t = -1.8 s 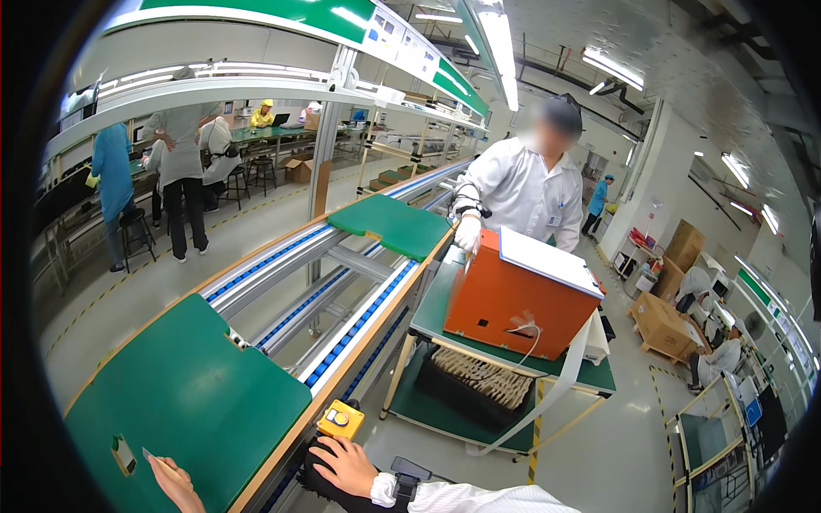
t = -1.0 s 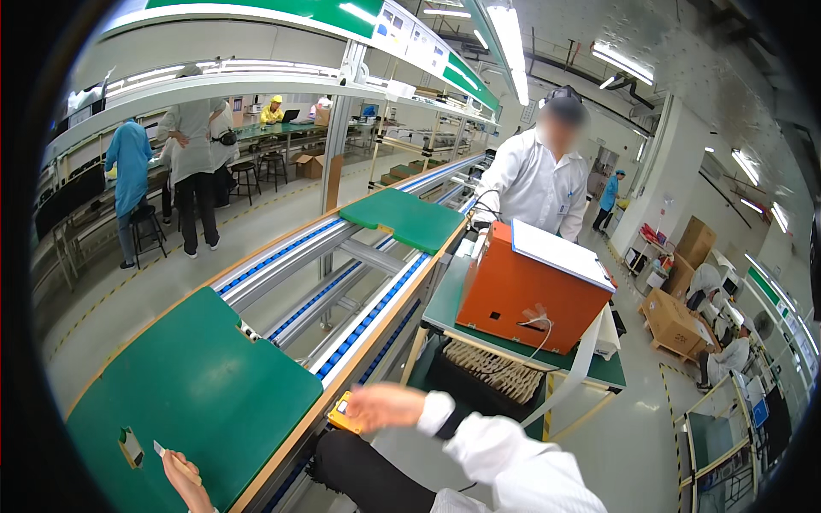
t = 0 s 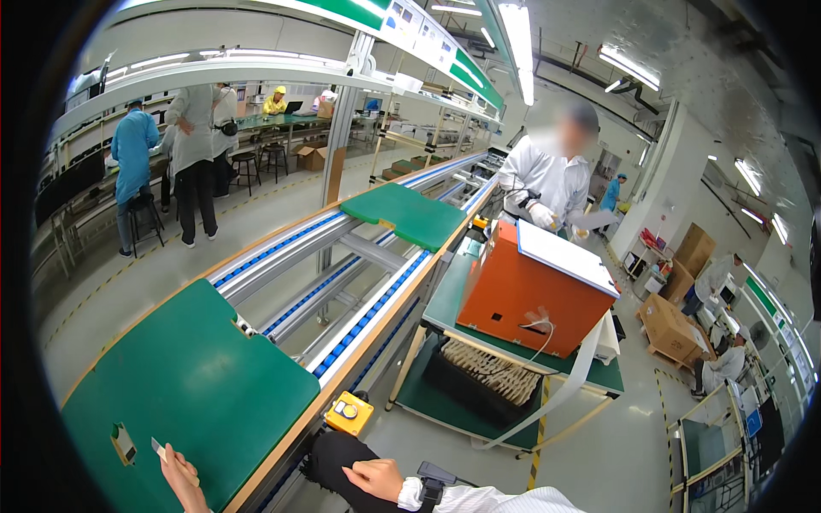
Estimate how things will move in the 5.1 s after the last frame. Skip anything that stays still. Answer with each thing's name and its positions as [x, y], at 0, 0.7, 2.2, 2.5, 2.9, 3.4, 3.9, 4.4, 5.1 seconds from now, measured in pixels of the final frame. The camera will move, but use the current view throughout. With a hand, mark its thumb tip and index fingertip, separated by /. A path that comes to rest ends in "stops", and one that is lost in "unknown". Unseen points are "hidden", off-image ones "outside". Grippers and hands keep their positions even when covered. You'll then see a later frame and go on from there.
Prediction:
left hand: [164, 445]/[170, 454] [170, 444]/[176, 451] [179, 453]/[179, 461] [177, 451]/[180, 456] [177, 450]/[182, 458] [182, 449]/[184, 456] [172, 449]/[176, 459] stops
right hand: [344, 472]/[363, 475] [348, 468]/[367, 475] [349, 469]/[368, 477] [350, 469]/[369, 477] [350, 469]/[369, 477] [348, 468]/[367, 475] [441, 338]/[444, 318] [531, 290]/[532, 302] [558, 280]/[548, 280]

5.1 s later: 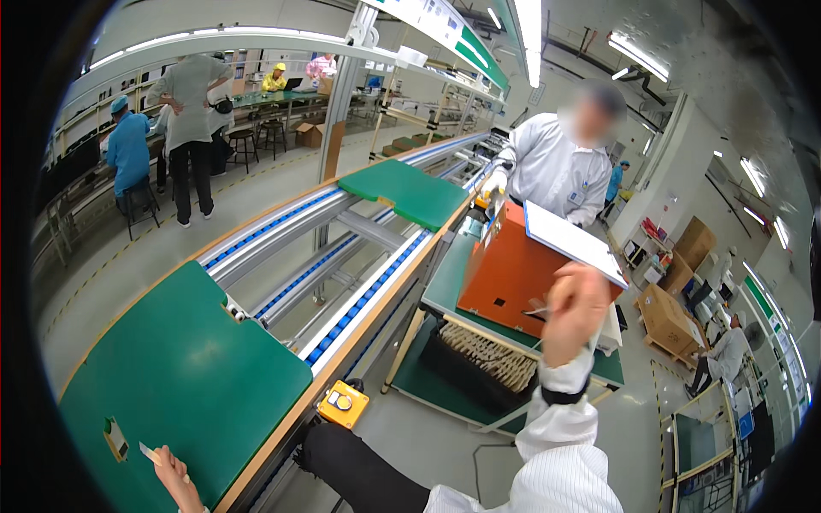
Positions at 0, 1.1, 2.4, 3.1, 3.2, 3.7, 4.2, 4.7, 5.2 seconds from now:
left hand: [161, 446]/[164, 457] [152, 444]/[160, 451] [149, 447]/[173, 455] [154, 447]/[177, 457] [154, 447]/[177, 455] [157, 445]/[179, 450] [156, 446]/[178, 454] stops
right hand: [574, 270]/[562, 269] [293, 464]/[308, 465] outside outside outside outside outside outside unknown

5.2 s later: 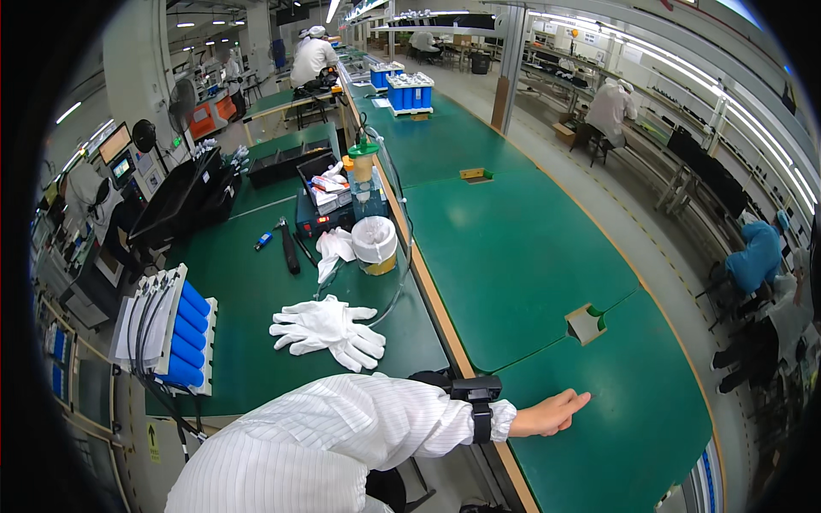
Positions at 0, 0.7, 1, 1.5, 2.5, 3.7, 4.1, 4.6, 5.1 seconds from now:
small wooden-handled brush: hidden hidden [589, 398] [566, 411] [567, 418] [557, 377] [558, 382] [301, 313] [275, 226]
left hand: [588, 394]/[569, 411] [588, 395]/[570, 414] [585, 394]/[578, 407] [571, 399]/[565, 410] [571, 409]/[565, 419] [552, 378]/[550, 380] [549, 380]/[545, 389] [298, 303]/[308, 303] [289, 314]/[302, 317]

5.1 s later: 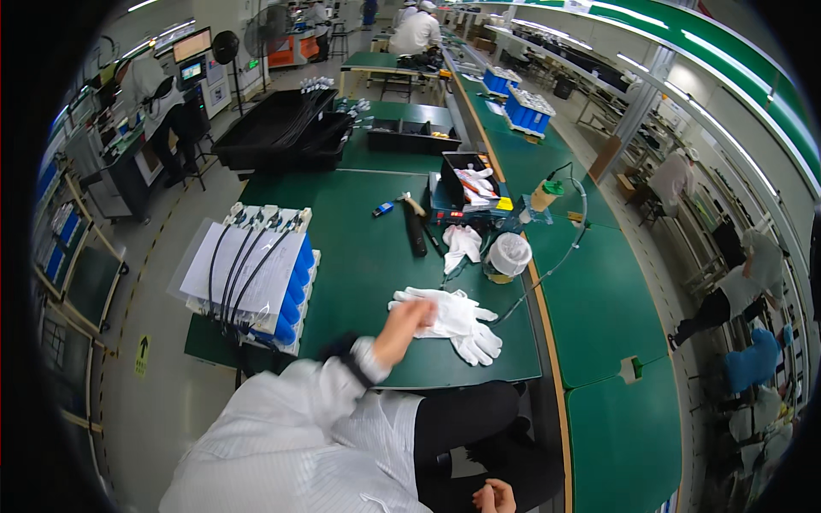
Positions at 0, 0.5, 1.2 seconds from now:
left hand: [424, 297]/[432, 302] [205, 248]/[216, 250] [272, 207]/[283, 205]
right hand: [489, 490]/[488, 483] [433, 458]/[439, 446] [399, 461]/[405, 449]

